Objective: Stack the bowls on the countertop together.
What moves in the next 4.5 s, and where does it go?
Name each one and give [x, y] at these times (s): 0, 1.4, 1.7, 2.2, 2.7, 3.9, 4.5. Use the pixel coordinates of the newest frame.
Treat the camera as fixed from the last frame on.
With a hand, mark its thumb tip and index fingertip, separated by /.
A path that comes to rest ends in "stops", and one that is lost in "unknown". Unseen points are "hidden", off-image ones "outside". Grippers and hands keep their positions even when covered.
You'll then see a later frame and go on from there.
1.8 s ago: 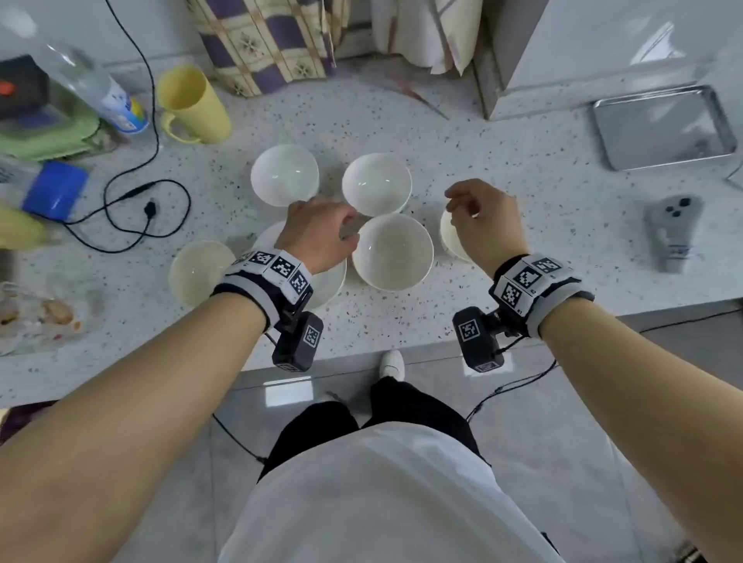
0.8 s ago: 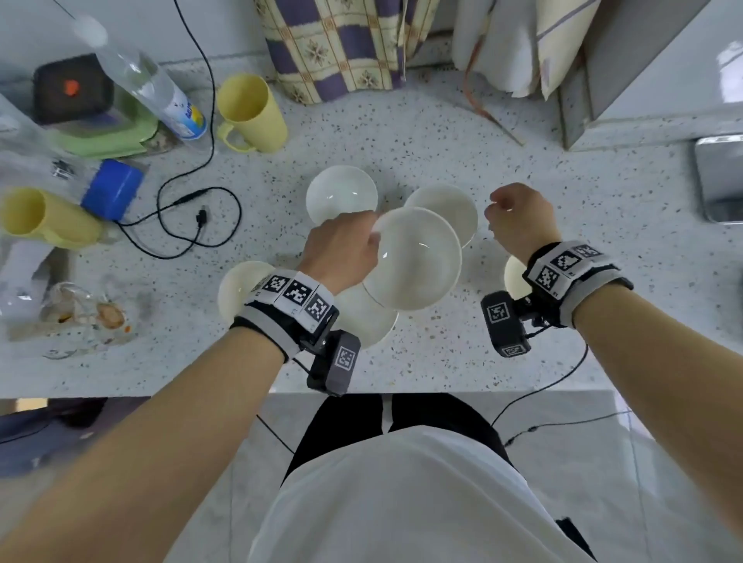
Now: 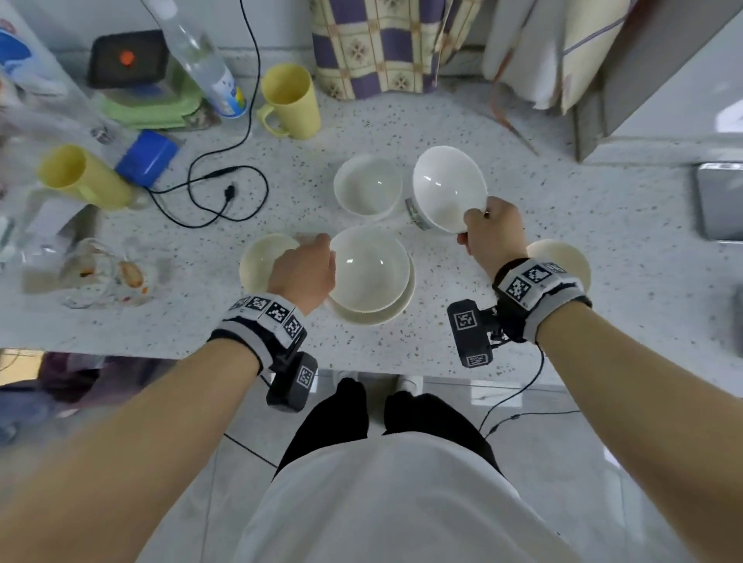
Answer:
medium white bowl: [368, 269] [371, 285] stops
small white bowl: [448, 189] [366, 277] [371, 281] stops
small white bowl: [369, 186] [369, 186] [369, 186] [367, 186] [369, 175] [371, 270] [364, 280]
cream bowl with grid pattern: [560, 266] [560, 266] [560, 266] [560, 266] [549, 274] [414, 211] [361, 252]
left hand: [330, 250]/[323, 246] [331, 268]/[331, 250] [334, 264]/[332, 243] [344, 185]/[330, 188] [341, 185]/[339, 180] [342, 251]/[342, 235] [340, 312]/[334, 248]
right hand: [474, 216]/[464, 214] [393, 256]/[404, 256] [388, 263]/[418, 255] [463, 222]/[469, 230] [571, 279]/[604, 286] [449, 233]/[440, 244] [407, 244]/[406, 259]

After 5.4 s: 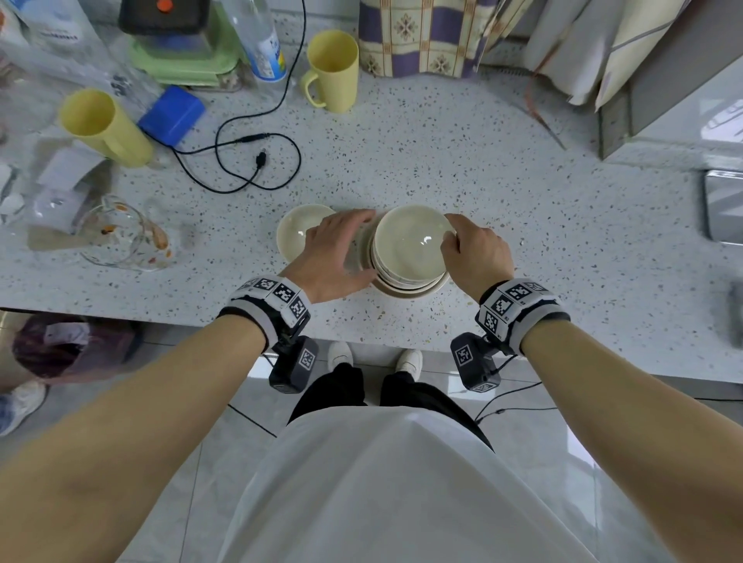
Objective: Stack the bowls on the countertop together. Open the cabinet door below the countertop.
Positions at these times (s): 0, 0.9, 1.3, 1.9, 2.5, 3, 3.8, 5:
cream bowl with grid pattern: [304, 232] [339, 188] [431, 237] [428, 243] [425, 241] [427, 238] [417, 235] [417, 235]
gray-beige cabinet door: hidden hidden hidden hidden hidden hidden [501, 381] [405, 343]
left hand: [375, 271]/[368, 212] [359, 229]/[332, 143] [433, 285]/[446, 190] [437, 293]/[431, 204] [429, 293]/[430, 197] [426, 290]/[432, 197] [367, 327]/[326, 253] [252, 363]/[260, 327]
right hand: [453, 232]/[445, 221] [467, 228]/[457, 250] [450, 270]/[458, 240] [422, 288]/[443, 232] [416, 287]/[443, 230] [412, 289]/[440, 225] [439, 295]/[478, 252] [313, 346]/[311, 340]

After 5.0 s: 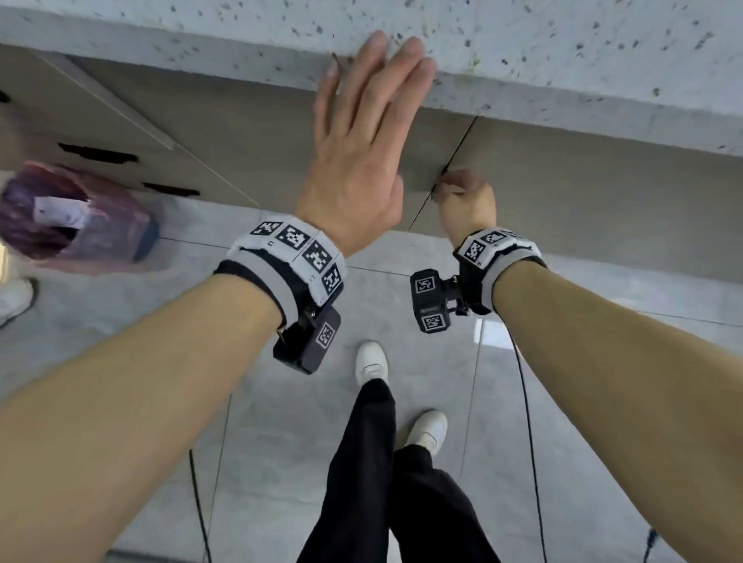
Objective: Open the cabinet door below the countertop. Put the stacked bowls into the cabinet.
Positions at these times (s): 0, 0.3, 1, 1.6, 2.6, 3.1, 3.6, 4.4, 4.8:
gray-beige cabinet door: [592, 197] [615, 215] [676, 315] [710, 349] outside stops
left hand: [381, 166]/[417, 67] [395, 175]/[428, 66] [479, 219]/[504, 118] [563, 328]/[589, 250] outside outside outside outside outside
right hand: [443, 192]/[435, 185] [442, 232]/[456, 232] [579, 449]/[592, 449] [721, 536]/[712, 516] outside outside outside outside outside

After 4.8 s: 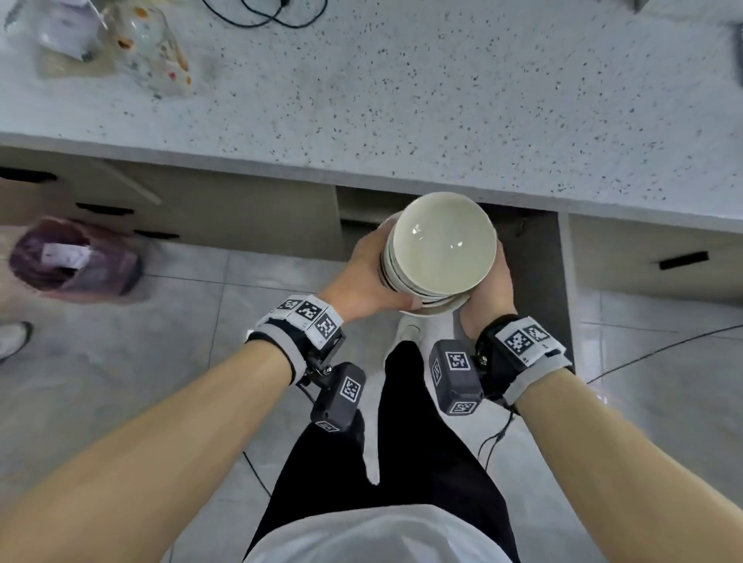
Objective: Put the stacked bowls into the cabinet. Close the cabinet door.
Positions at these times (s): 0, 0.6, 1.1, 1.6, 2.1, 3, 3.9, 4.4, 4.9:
large white bowl: [432, 288] [408, 287] [418, 235] [420, 213] stops
medium white bowl: [433, 279] [408, 281] [419, 228] [421, 207] [421, 205] hidden hidden hidden hidden
small white bowl: [434, 272] [409, 277] [420, 224] [422, 203] [422, 201] hidden hidden hidden hidden
small white bowl: [437, 265] [410, 273] [421, 219] [424, 198] [424, 197] hidden hidden hidden hidden
cream bowl with grid pattern: [440, 255] [410, 267] [423, 213] [426, 191] [426, 192] hidden hidden hidden hidden
cream bowl with grid pattern: [443, 244] [412, 259] [425, 204] [430, 180] [431, 184] hidden hidden hidden hidden
gray-beige cabinet door: [528, 302] [528, 302] [528, 302] [528, 302] [528, 302] [528, 302] [484, 310] [447, 265] [433, 238]
left hand: [418, 302]/[410, 222] [402, 297]/[394, 251] [415, 237]/[403, 208] [420, 214]/[409, 182] [419, 210]/[395, 177] [395, 232]/[390, 184] [349, 227]/[350, 180] [348, 228]/[352, 181] [375, 266]/[381, 259]
right hand: [477, 229]/[455, 233] [436, 249]/[423, 253] [445, 205]/[435, 207] [449, 176]/[436, 181] [453, 199]/[456, 197] [540, 296]/[548, 287] [524, 304]/[533, 304] [469, 253]/[461, 255] [473, 241]/[456, 240]

